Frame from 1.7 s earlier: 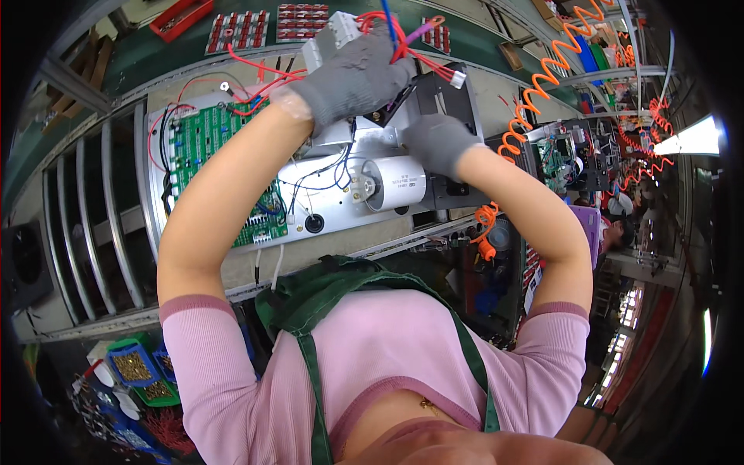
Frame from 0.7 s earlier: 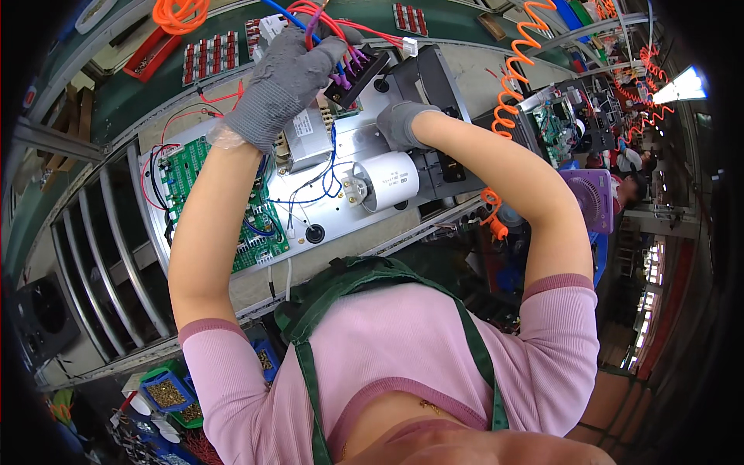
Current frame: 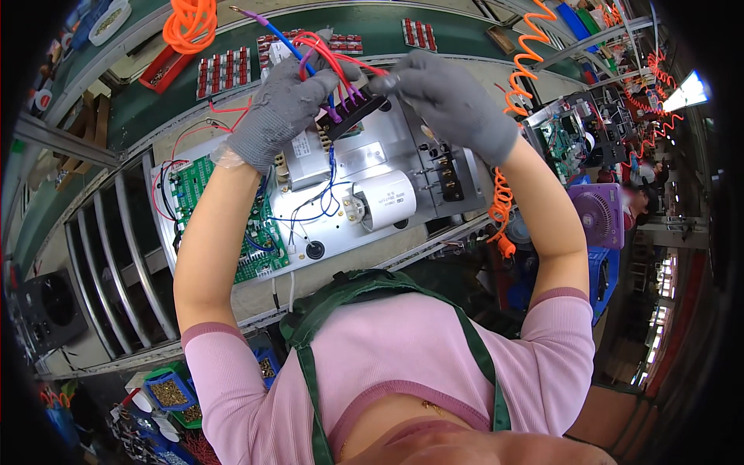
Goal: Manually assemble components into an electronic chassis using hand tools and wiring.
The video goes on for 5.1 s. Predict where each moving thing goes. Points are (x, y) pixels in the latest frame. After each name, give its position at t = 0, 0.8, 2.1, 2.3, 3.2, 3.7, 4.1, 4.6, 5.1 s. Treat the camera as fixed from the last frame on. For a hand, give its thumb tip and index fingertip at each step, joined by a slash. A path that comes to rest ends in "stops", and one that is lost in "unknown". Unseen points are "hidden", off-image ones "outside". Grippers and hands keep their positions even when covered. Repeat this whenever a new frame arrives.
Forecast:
black terminal board with wires: (352, 113) (362, 120) (359, 118) (365, 121) (375, 142) (375, 141) (377, 142) (369, 149) (365, 149)
grey circuit breaker with red wires: (286, 51) (315, 47) (315, 68) (314, 65) (322, 93) (325, 92) (328, 91) (322, 94) (323, 97)
pneumatic screwdriver: hidden hidden (503, 233) (594, 218) (500, 75) (491, 78) (487, 82) (464, 80) (439, 76)
left hand: (335, 77)/(343, 58) (351, 78)/(343, 51) (347, 101)/(330, 62) (360, 103)/(338, 60) (366, 138)/(358, 125) (365, 138)/(357, 128) (368, 140)/(360, 126) (364, 147)/(353, 127) (357, 145)/(354, 122)
right hand: (401, 100)/(386, 93) (393, 96)/(365, 80) (500, 234)/(506, 218) (595, 228)/(598, 191) (452, 93)/(443, 48) (440, 97)/(438, 68) (437, 103)/(431, 61) (418, 109)/(416, 76) (410, 110)/(402, 71)

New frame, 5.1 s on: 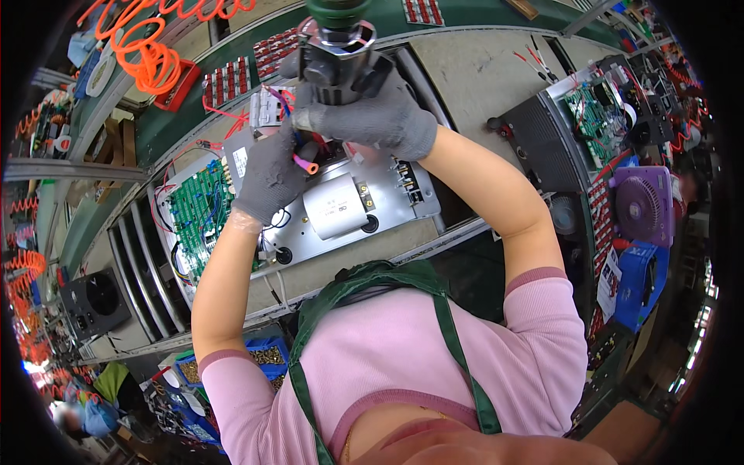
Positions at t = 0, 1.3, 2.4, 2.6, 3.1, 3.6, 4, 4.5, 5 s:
black terminal board with wires: (322, 152) (318, 164) (307, 168) (309, 163) (321, 158) (311, 166) (302, 172) hidden hidden
grey circuit breaker with red wires: (267, 109) (256, 117) hidden hidden (243, 113) (223, 133) (225, 132) hidden hidden
pneumatic screwdriver: (334, 64) (284, 83) (247, 109) (248, 69) (281, 35) (249, 119) (241, 114) (252, 121) (248, 120)
left hand: (312, 149)/(306, 126) (309, 160)/(305, 147) (286, 171)/(286, 164) (283, 175)/(289, 165) (288, 164)/(290, 158) (290, 170)/(298, 149) (289, 162)/(291, 137) (289, 166)/(293, 138) (285, 161)/(288, 152)
right hand: (296, 119)/(288, 76) (292, 150)/(271, 117) (270, 161)/(255, 131) (257, 148)/(251, 116) (227, 129)/(215, 118) (224, 197)/(212, 178) (231, 185)/(204, 142) (239, 186)/(214, 148) (239, 188)/(212, 147)

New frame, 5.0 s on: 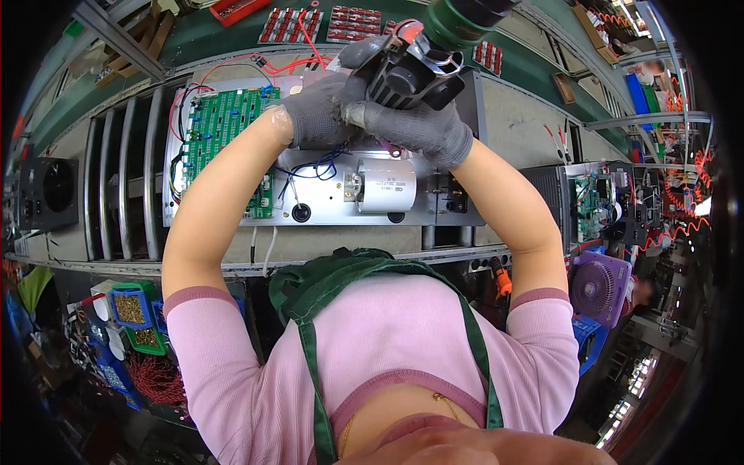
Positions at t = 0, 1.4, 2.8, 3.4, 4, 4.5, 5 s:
grey circuit breaker with red wires: hidden (341, 60) (359, 56) (366, 61) (376, 67) (384, 71) (382, 67)
pneumatic screwdriver: (407, 70) (425, 72) (426, 73) (432, 73) (431, 74) (512, 86) (478, 90)
left hand: (362, 122)/(367, 117) (342, 149)/(348, 125) (347, 63)/(352, 47) (350, 65)/(354, 51) (351, 66)/(356, 54) (356, 69)/(362, 58) (344, 72)/(345, 56)
right hand: (353, 121)/(347, 68) (363, 115)/(354, 70) (374, 120)/(370, 100) (379, 119)/(372, 89) (379, 123)/(369, 83) (456, 97)/(468, 54) (433, 111)/(436, 76)

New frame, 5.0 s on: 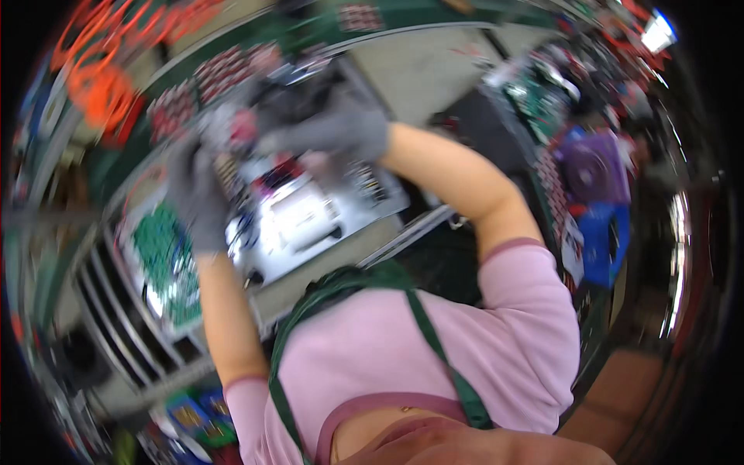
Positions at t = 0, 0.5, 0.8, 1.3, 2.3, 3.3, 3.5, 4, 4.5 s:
grey circuit breaker with red wires: (226, 126) (222, 127) (227, 127) (232, 141) (251, 149) (193, 147) (204, 120) (302, 108) (287, 95)
pneumatic screwdriver: (296, 93) (265, 97) (292, 102) (306, 106) (323, 102) (309, 106) (354, 79) (416, 123) (408, 122)
left hand: (200, 153)/(196, 137) (200, 148)/(197, 129) (206, 149)/(200, 133) (245, 91)/(243, 117) (220, 149)/(226, 125) (224, 130)/(195, 98) (229, 120)/(197, 95) (310, 116)/(291, 83) (290, 113)/(276, 102)
right hand: (261, 153)/(251, 113) (269, 163)/(252, 137) (269, 161)/(248, 123) (285, 147)/(260, 106) (298, 160)/(260, 107) (283, 159)/(259, 102) (318, 133)/(290, 85) (424, 155)/(384, 80) (407, 149)/(368, 88)

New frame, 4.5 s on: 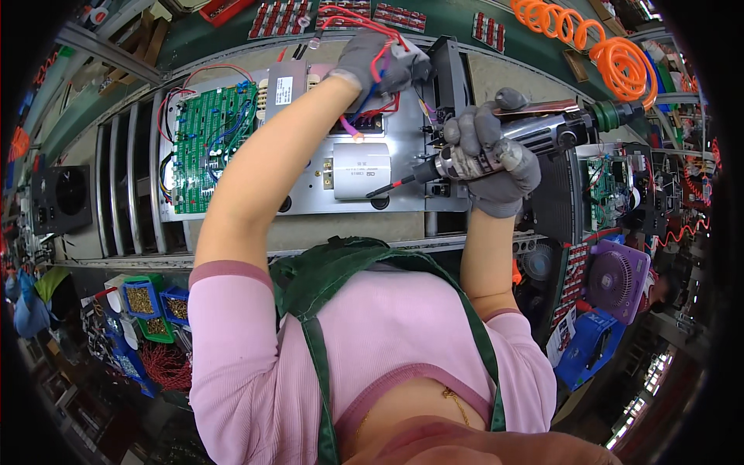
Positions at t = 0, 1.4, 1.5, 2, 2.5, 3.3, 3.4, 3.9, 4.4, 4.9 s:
grey circuit breaker with red wires: (409, 58) (387, 82) stops
pneumatic screwdriver: (523, 139) (523, 121) (528, 113) (520, 118) (516, 123) (512, 133) (529, 129) (545, 131) (576, 139) (592, 148)
brass screw: hidden hidden hidden hidden hidden hidden hidden hidden (319, 159) (417, 145)
left hand: (401, 75)/(392, 59) (174, 300)/(168, 297) (185, 303)/(180, 300) (179, 306)/(179, 306) (180, 306)/(178, 305) (176, 315)/(177, 319) (175, 315)/(175, 320) (185, 319)/(175, 321) (301, 167)/(307, 144) (405, 147)/(408, 135)
right hand: (510, 161)/(504, 92) (527, 119)/(507, 76) (527, 113)/(510, 88) (531, 112)/(504, 81) (519, 117)/(502, 68) (526, 129)/(500, 77) (540, 134)/(518, 75) (564, 135)/(547, 79) (614, 140)/(610, 107) (614, 144)/(615, 127)

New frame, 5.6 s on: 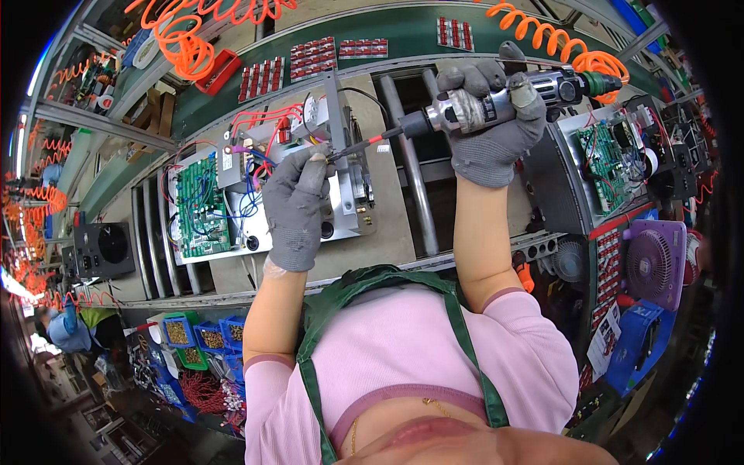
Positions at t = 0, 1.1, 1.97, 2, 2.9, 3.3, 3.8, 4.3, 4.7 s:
grey circuit breaker with red wires: (313, 117) (315, 117) (324, 117) (322, 118) (299, 131) (300, 131) (304, 127) (319, 115) (319, 115)
pneumatic screwdriver: (506, 102) (440, 80) (487, 102) (488, 98) (460, 89) (453, 87) (452, 88) (492, 76) (478, 87)
brass screw: (323, 159) (276, 56) (367, 84) (369, 82) (342, 104) (339, 105) (340, 106) hidden hidden
left hand: (319, 155)/(324, 148) (326, 145)/(316, 106) (335, 143)/(322, 93) (334, 143)/(320, 94) (309, 153)/(297, 108) (304, 145)/(298, 107) (318, 151)/(306, 99) (288, 107)/(284, 88) (327, 141)/(318, 88)
right hand: (528, 88)/(507, 72) (468, 69)/(464, 57) (499, 91)/(496, 85) (499, 89)/(497, 85) (467, 75)/(462, 68) (461, 70)/(454, 72) (466, 72)/(455, 71) (519, 63)/(509, 40) (507, 74)/(492, 41)

